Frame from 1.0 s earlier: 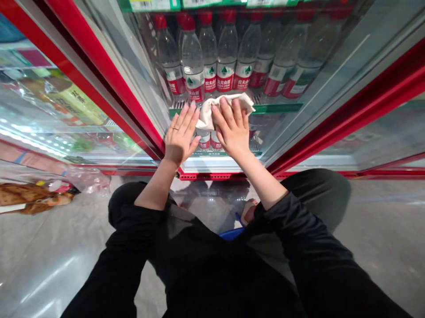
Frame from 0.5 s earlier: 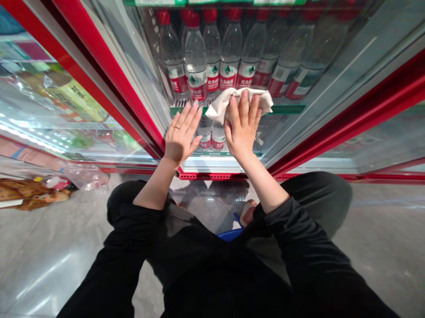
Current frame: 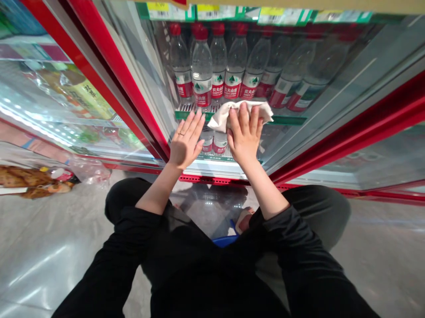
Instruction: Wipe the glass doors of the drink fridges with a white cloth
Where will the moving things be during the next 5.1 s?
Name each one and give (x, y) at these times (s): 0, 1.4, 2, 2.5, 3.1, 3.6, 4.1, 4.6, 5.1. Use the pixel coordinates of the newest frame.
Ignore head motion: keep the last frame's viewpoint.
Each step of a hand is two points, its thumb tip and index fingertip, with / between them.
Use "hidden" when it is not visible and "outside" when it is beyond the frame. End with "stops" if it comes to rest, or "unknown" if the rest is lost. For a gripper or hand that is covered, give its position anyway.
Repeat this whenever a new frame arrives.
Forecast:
white cloth: (240, 113) (262, 118) (278, 116) (286, 122) (275, 129) (283, 127) (287, 130) (285, 129) (290, 127)
left hand: (203, 139)/(204, 115) (218, 131)/(212, 110) (233, 134)/(237, 110) (231, 137)/(237, 113) (231, 138)/(235, 118) (237, 146)/(241, 128) (247, 141)/(254, 121) (254, 141)/(263, 122) (260, 140)/(274, 118)
right hand: (229, 132)/(229, 113) (251, 135)/(244, 121) (263, 134)/(260, 116) (269, 136)/(268, 121) (261, 141)/(258, 129) (266, 139)/(266, 126) (270, 142)/(270, 128) (269, 142)/(267, 128) (273, 140)/(272, 127)

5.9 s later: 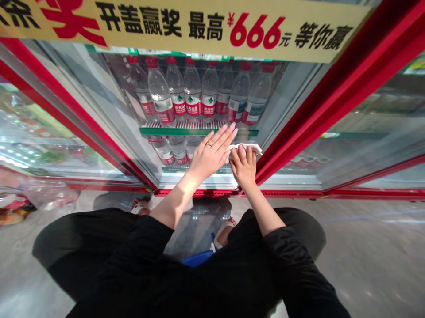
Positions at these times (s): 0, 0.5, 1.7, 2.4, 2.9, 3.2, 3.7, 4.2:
white cloth: (244, 149) (245, 149) (272, 139) (258, 145) (249, 148) (261, 143) (262, 142) (263, 146)
left hand: (226, 151)/(236, 132) (227, 152)/(236, 134) (225, 152)/(238, 131) (226, 153)/(235, 135) (222, 156)/(231, 140) (219, 158)/(229, 142) (219, 158)/(231, 140) (219, 158)/(231, 139)
right hand: (233, 160)/(229, 149) (234, 159)/(232, 146) (277, 149)/(269, 141) (260, 154)/(256, 146) (250, 154)/(244, 149) (261, 155)/(256, 144) (258, 150)/(257, 142) (262, 151)/(255, 148)

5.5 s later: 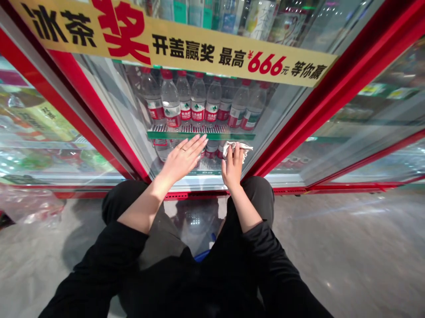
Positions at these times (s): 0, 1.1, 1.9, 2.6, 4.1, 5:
white cloth: (236, 148) (225, 149) (224, 140) (206, 140) (190, 144) (172, 146)
left hand: (198, 157)/(209, 139) (191, 158)/(197, 137) (176, 156)/(176, 133) (166, 155)/(161, 132) (148, 157)/(144, 136) (135, 161)/(130, 141)
right hand: (225, 160)/(231, 143) (216, 160)/(214, 147) (212, 153)/(213, 136) (195, 155)/(192, 141) (181, 158)/(176, 142) (167, 162)/(158, 147)

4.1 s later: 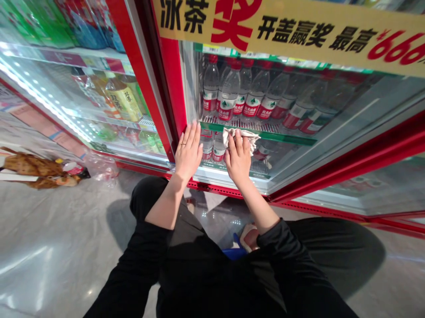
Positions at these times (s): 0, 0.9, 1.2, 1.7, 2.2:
white cloth: (240, 139) (222, 138) (224, 130) (224, 133) (214, 138)
left hand: (200, 145)/(201, 124) (187, 146)/(186, 128) (186, 146)/(185, 128) (183, 149)/(184, 128) (184, 152)/(185, 129)
right hand: (227, 151)/(226, 135) (214, 153)/(208, 137) (214, 146)/(209, 130) (212, 147)/(209, 131) (205, 149)/(200, 135)

